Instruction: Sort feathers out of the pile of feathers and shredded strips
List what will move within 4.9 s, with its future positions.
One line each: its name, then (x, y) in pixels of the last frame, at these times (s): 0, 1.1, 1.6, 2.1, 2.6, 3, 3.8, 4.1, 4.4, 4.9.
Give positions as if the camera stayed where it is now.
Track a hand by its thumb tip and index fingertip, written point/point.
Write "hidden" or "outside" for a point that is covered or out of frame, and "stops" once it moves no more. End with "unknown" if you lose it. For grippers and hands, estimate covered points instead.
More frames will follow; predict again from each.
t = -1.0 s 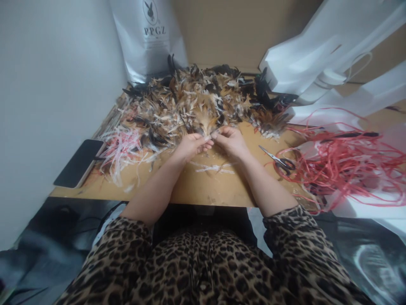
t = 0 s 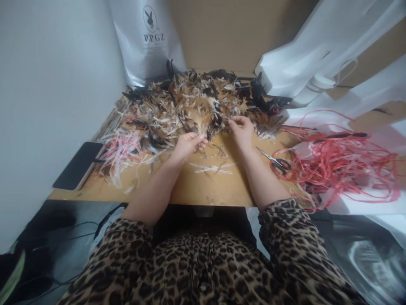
bunch of brown feathers: (200, 119) (195, 115) (190, 114) (192, 115) (198, 118) (200, 119) (178, 111) (180, 112) (181, 114) (184, 113)
brown feather with pale base: (230, 119) (212, 125) (209, 119) (209, 124) hidden hidden hidden hidden hidden hidden
brown feather: hidden hidden hidden hidden hidden hidden hidden hidden (205, 103) (204, 118)
left hand: (206, 135)/(205, 141) (199, 133)/(201, 133) (200, 130)/(201, 132) (202, 132)/(204, 133) (204, 134)/(204, 139) (205, 136)/(204, 141) (190, 122)/(190, 126) (191, 123)/(192, 127) (193, 125)/(193, 130) (195, 126)/(194, 132)
right hand: (230, 121)/(230, 121) (220, 123)/(218, 122) (214, 121)/(215, 124) (207, 125)/(210, 129) (205, 129)/(208, 132) (203, 131)/(207, 133) (212, 130)/(212, 132) (217, 116)/(215, 117) (210, 106)/(210, 105) (210, 123)/(214, 126)

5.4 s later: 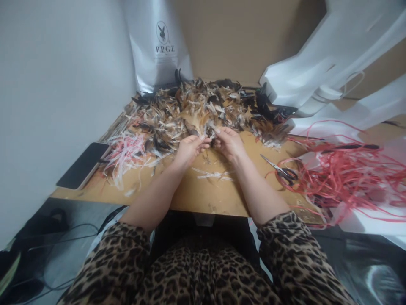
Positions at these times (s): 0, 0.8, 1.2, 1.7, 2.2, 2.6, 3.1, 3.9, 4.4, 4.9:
bunch of brown feathers: (199, 120) (203, 124) (205, 125) (191, 117) (186, 116) (198, 121) (202, 124) (205, 126) (207, 127) (211, 126)
brown feather with pale base: hidden hidden hidden (219, 124) (226, 119) (216, 126) hidden hidden hidden hidden
left hand: (206, 135)/(205, 139) (210, 138)/(207, 145) (211, 140)/(209, 146) (199, 129)/(198, 137) (195, 127)/(194, 134) (206, 135)/(204, 141) (210, 138)/(207, 143) (212, 139)/(209, 147) (212, 143)/(210, 147) (209, 143)/(211, 148)
right hand: (215, 130)/(219, 134) (207, 136)/(213, 138) (208, 137)/(212, 139) (221, 129)/(220, 129) (220, 128)/(222, 132) (212, 131)/(216, 137) (209, 133)/(212, 139) (208, 135)/(213, 140) (205, 137)/(209, 141) (204, 136)/(211, 145)

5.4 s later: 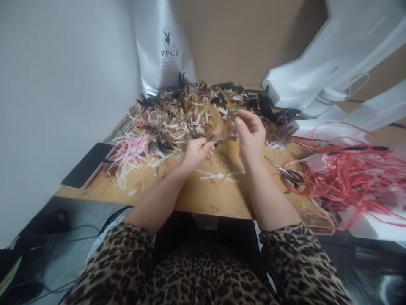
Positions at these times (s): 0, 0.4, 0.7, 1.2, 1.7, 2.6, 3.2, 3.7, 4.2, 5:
bunch of brown feathers: (219, 130) (214, 136) (211, 136) (217, 130) (207, 126) (203, 123) (206, 124) (213, 128) stops
left hand: (213, 142)/(213, 149) (212, 150)/(213, 157) (211, 150)/(213, 155) (214, 143)/(213, 150) (214, 141)/(212, 147) (209, 136)/(208, 142) (214, 140)/(212, 146) (217, 141)/(213, 149) (216, 143)/(214, 149) (214, 145)/(214, 149)
right hand: (236, 119)/(236, 113) (218, 138)/(219, 138) (213, 139)/(215, 140) (247, 113)/(241, 115) (218, 146)/(216, 147) (213, 133)/(218, 136) (210, 136)/(215, 139) (208, 139)/(216, 144) stops

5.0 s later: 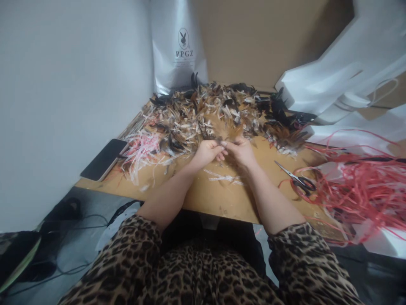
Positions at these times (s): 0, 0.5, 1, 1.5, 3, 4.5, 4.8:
bunch of brown feathers: (228, 131) (227, 130) (227, 131) (208, 121) (209, 123) (216, 125) (216, 126)
brown feather: hidden hidden hidden (232, 133) (225, 140) (224, 131) hidden
left hand: (225, 147)/(226, 152) (225, 147)/(226, 151) (225, 147)/(225, 151) (216, 132)/(215, 139) (217, 135)/(217, 137) (223, 140)/(221, 145) (223, 142)/(222, 145)
right hand: (221, 143)/(226, 148) (221, 143)/(225, 147) (221, 143)/(224, 147) (235, 135)/(235, 135) (234, 146)/(233, 145) (224, 139)/(227, 141) (226, 138)/(229, 141)

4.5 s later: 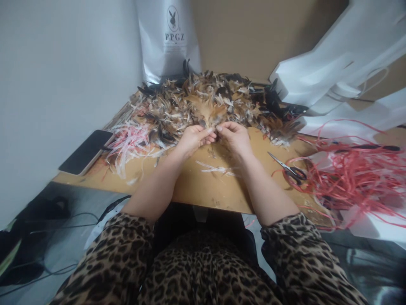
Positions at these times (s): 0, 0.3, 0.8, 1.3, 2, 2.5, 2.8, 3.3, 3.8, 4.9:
bunch of brown feathers: (207, 112) (208, 113) (210, 114) (211, 114) (194, 102) (194, 101) (200, 111) (203, 112) (208, 113) (214, 119)
brown feather with pale base: hidden hidden hidden hidden (204, 140) (222, 112) (212, 118) hidden hidden hidden
left hand: (215, 128)/(213, 134) (215, 131)/(214, 134) (216, 131)/(214, 136) (218, 133)/(216, 139) (202, 115)/(202, 119) (200, 115)/(201, 118) (210, 125)/(210, 127) (211, 125)/(207, 131) (215, 129)/(211, 135) (224, 134)/(217, 138)
right hand: (216, 127)/(220, 130) (218, 126)/(221, 129) (215, 127)/(219, 130) (214, 128)/(219, 132) (205, 144)/(206, 144) (226, 123)/(227, 125) (214, 126)/(216, 126) (210, 129)/(211, 131) (212, 128)/(218, 130) (214, 131)/(220, 137)

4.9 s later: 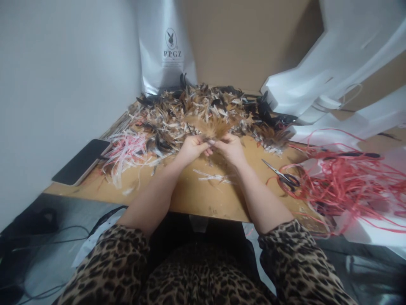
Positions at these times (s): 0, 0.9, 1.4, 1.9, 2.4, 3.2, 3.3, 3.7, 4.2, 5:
bunch of brown feathers: (209, 130) (202, 121) (201, 123) (196, 119) (202, 121) (210, 131) (210, 131) (213, 138) (212, 145) (227, 137)
white tying strip: (217, 178) (217, 178) (211, 177) (217, 150) (214, 147) (213, 150) (213, 150) (213, 154) (212, 162) (216, 149)
left hand: (219, 144)/(212, 147) (210, 137)/(207, 142) (209, 135)/(206, 137) (203, 132)/(204, 132) (209, 136)/(208, 137) (214, 147)/(211, 148) (214, 148)/(211, 149) (214, 155)/(210, 156) (211, 157)/(211, 156) (220, 151)/(216, 153)
right hand: (210, 141)/(216, 147) (211, 145)/(215, 144) (216, 178)/(215, 179) (216, 153)/(219, 152) (217, 148)/(220, 149) (220, 150)/(219, 152) (220, 149)/(219, 151) (219, 152)/(217, 154) (211, 156)/(210, 159) unknown

